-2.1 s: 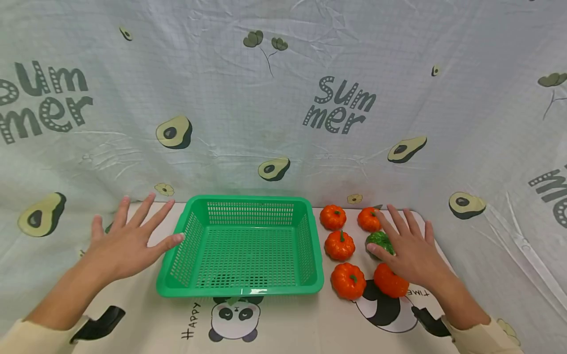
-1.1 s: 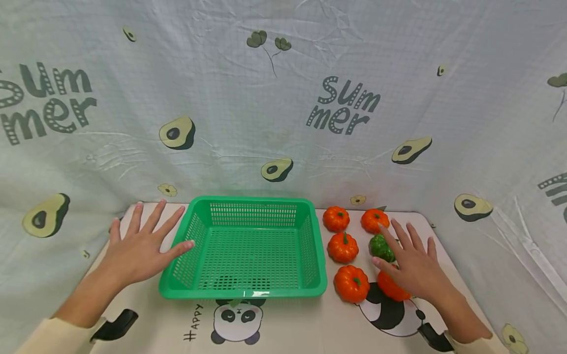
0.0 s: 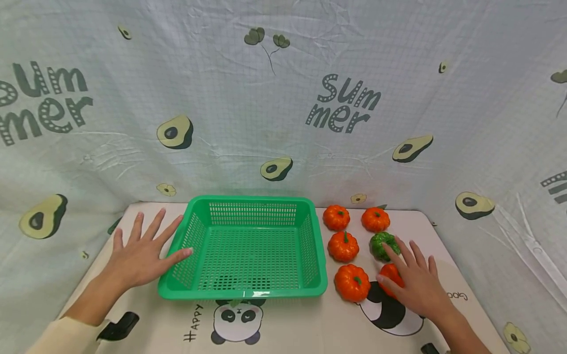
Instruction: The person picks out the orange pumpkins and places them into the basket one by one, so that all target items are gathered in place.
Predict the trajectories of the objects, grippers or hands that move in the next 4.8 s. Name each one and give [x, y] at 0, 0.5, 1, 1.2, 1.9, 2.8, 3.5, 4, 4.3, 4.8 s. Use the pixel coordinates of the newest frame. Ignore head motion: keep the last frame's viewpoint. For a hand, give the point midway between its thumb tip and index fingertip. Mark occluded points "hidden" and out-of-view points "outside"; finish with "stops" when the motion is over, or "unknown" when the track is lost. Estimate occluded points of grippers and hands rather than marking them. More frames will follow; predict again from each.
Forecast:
orange pumpkin: [395, 280] [395, 280] [395, 280] [395, 280] [396, 279] [392, 273] [383, 260] [375, 255] [370, 252] [361, 247]
right hand: [376, 261] [381, 268] [386, 272] [388, 274] [389, 277] [385, 272] [376, 260] [368, 255] [363, 251] [355, 247]

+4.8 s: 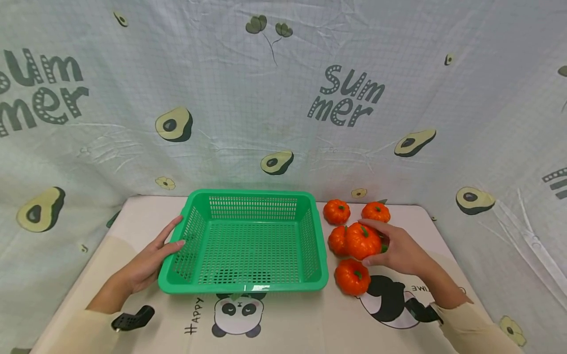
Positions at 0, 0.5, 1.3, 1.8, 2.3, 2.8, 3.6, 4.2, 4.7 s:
orange pumpkin: [362, 242] [354, 238] [343, 233] [333, 228] [323, 228] [314, 227] [296, 228] [282, 228] [270, 228]
right hand: [356, 242] [348, 239] [336, 232] [326, 227] [316, 226] [307, 226] [288, 227] [273, 227] [263, 227]

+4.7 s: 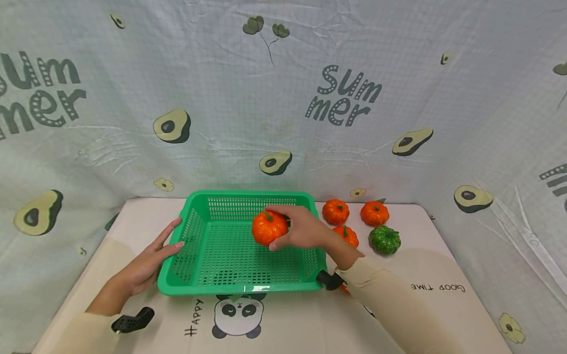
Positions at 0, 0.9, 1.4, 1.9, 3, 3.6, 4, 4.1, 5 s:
orange pumpkin: [269, 228] [253, 224] [247, 220] [238, 219] [227, 216] [226, 216] [224, 216] [224, 216] [222, 225]
right hand: [262, 227] [246, 222] [239, 219] [231, 218] [221, 215] [221, 215] [220, 214] [220, 215] [219, 224]

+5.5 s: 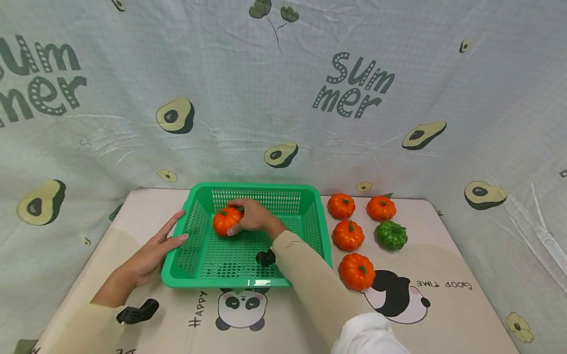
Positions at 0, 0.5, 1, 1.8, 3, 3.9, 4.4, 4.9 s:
right hand: [223, 219] [219, 218] [229, 214] [256, 209] [296, 222] [318, 228] [335, 235] [352, 246]

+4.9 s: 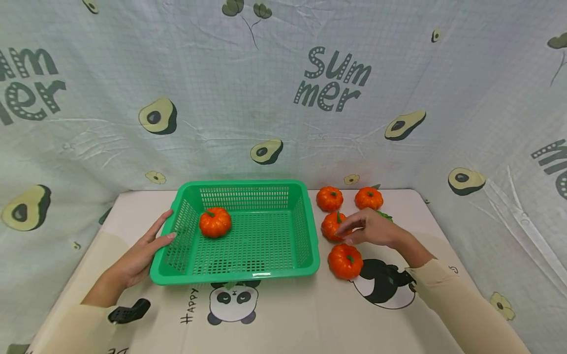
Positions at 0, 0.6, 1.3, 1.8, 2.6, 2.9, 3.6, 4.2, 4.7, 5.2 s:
orange pumpkin: [346, 262] [346, 262] [346, 262] [345, 263] [348, 264] [348, 262] [350, 256] [349, 253] [345, 250] [340, 246]
right hand: [338, 238] [351, 250] [343, 259] [342, 261] [345, 261] [346, 260] [349, 254] [348, 250] [345, 248] [339, 244]

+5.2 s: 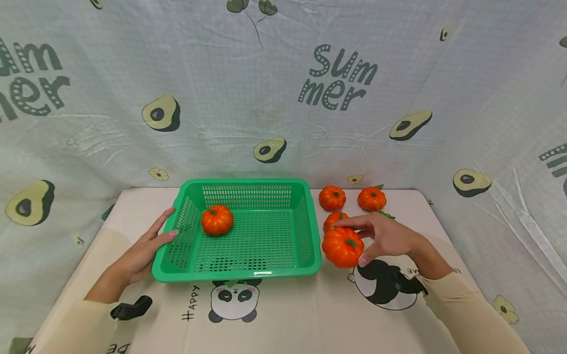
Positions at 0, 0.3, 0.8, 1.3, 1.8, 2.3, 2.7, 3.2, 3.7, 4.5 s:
orange pumpkin: [343, 247] [339, 246] [332, 243] [322, 240] [315, 235] [306, 233] [298, 231] [286, 228] [275, 224] [261, 216]
right hand: [341, 244] [337, 242] [330, 240] [321, 236] [313, 231] [305, 229] [296, 227] [284, 223] [272, 220] [257, 211]

